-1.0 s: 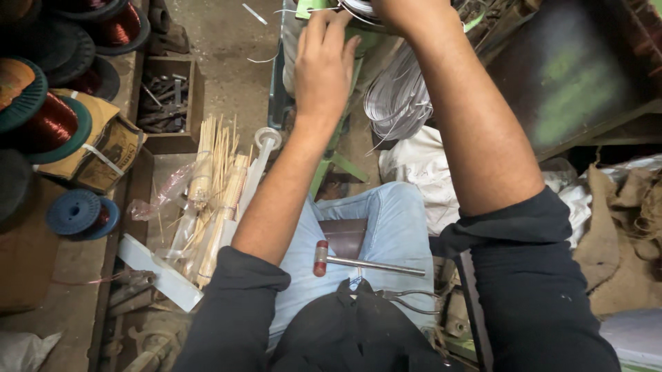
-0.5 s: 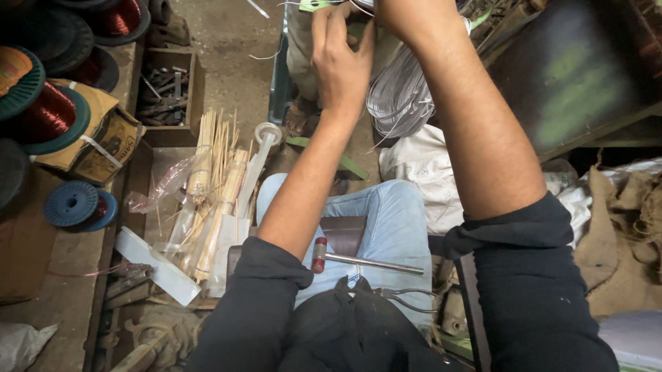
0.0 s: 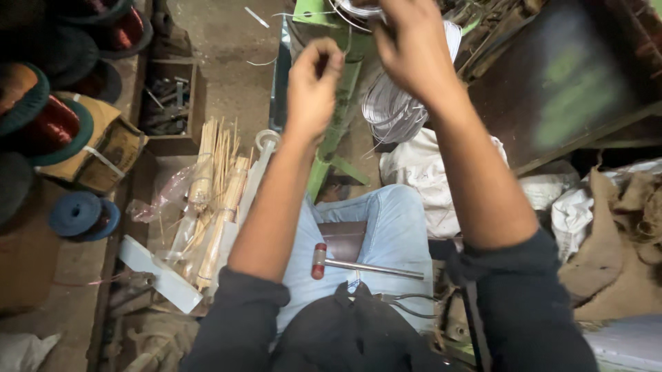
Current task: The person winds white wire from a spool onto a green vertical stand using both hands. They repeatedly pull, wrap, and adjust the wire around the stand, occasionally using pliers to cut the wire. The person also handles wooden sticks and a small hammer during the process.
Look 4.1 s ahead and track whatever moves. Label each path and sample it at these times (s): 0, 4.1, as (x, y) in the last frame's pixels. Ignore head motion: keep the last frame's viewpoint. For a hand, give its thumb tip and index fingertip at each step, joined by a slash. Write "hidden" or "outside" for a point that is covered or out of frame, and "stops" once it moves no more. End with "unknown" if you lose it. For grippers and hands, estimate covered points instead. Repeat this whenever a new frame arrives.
short length of white cord: (339, 14) (368, 98)
left hand: (342, 52)/(338, 50) outside/(332, 10)
right hand: (376, 49)/(368, 25) (342, 168)/(345, 166)

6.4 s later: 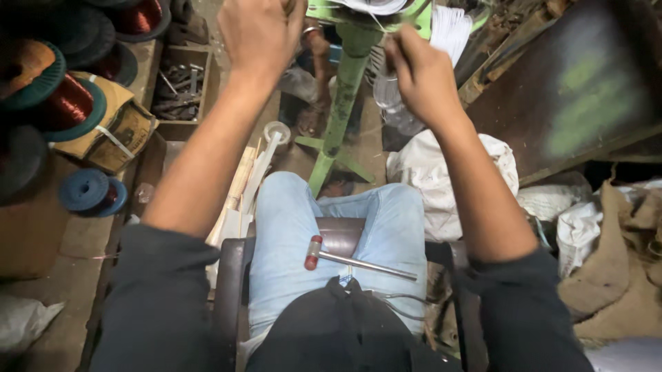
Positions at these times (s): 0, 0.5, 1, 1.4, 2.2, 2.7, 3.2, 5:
black-handled cutting pliers: (395, 301) (406, 266) (416, 234) (423, 210) (361, 52) (358, 43) (390, 297) (391, 295)
short length of white cord: (374, 20) (355, 11) (388, 10) (351, 34) (351, 31) (347, 34) (303, 177) hidden
right hand: (389, 57)/(394, 45) (371, 294)/(372, 269) (392, 307)/(384, 290) (420, 223)/(399, 221) (368, 62)/(344, 58) (352, 57)/(348, 75) (386, 301)/(381, 275) (367, 244)/(367, 235)

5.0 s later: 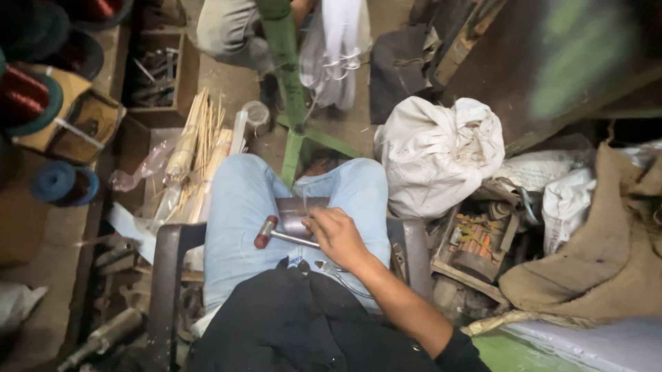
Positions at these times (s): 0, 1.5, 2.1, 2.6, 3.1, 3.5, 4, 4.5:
long length of white cord: (305, 199) (176, 1) (175, 11) outside outside (186, 1) (188, 0) (180, 1)

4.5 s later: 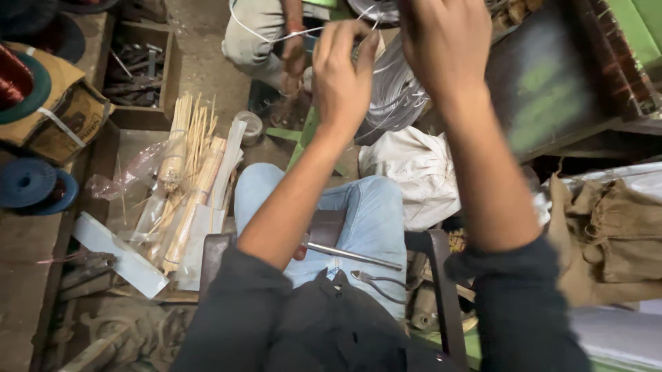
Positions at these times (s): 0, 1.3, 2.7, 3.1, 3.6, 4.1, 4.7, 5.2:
small hammer with red head and metal handle: (341, 254) (341, 254) (341, 254) (341, 254) (341, 254) (351, 240) (352, 259) (353, 243)
black-handled cutting pliers: (376, 282) (376, 282) (376, 282) (376, 282) hidden hidden hidden (386, 300)
long length of white cord: (321, 29) (377, 83) (387, 28) (357, 26) (330, 48) (370, 50) (362, 58) (363, 69)
right hand: (416, 18)/(423, 16) (348, 182)/(356, 180) (481, 11)/(470, 14) (418, 58)/(417, 53) (373, 285)/(364, 267) (375, 285)/(373, 272) (386, 290)/(385, 270) (385, 309)/(387, 290)

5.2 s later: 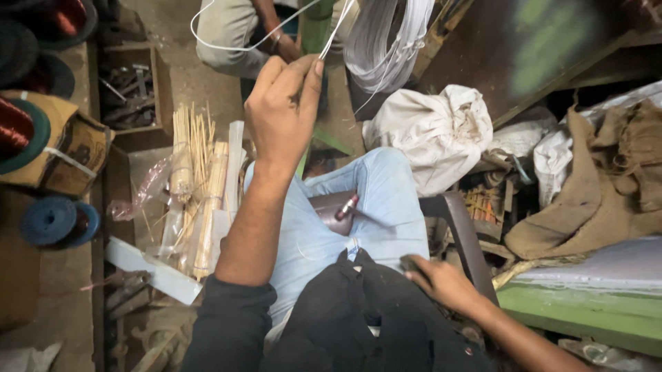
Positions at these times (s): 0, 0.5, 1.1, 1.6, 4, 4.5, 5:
small hammer with red head and metal handle: (368, 218) (237, 188) stops
black-handled cutting pliers: (412, 268) (423, 137) (359, 24) (361, 19) (402, 266) stops
right hand: (412, 277)/(411, 258) (410, 136)/(406, 111) (363, 24)/(344, 19) (351, 14)/(347, 34) unknown

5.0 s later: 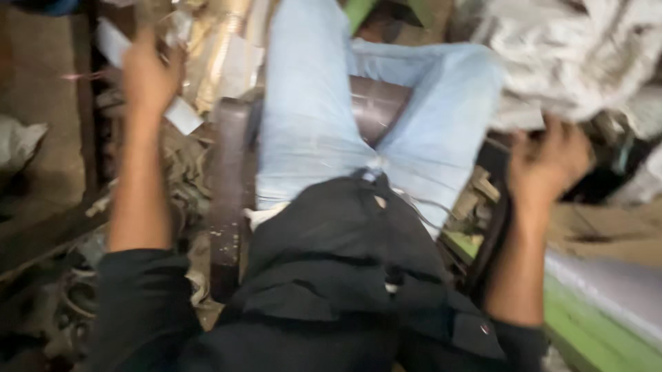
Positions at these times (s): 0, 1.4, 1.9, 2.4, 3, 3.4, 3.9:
long thin wooden stick: hidden hidden (137, 45) (195, 46) outside outside outside
right hand: (522, 132)/(550, 119) (560, 171)/(535, 174) (551, 161)/(533, 166) (473, 149)/(480, 143) outside unknown

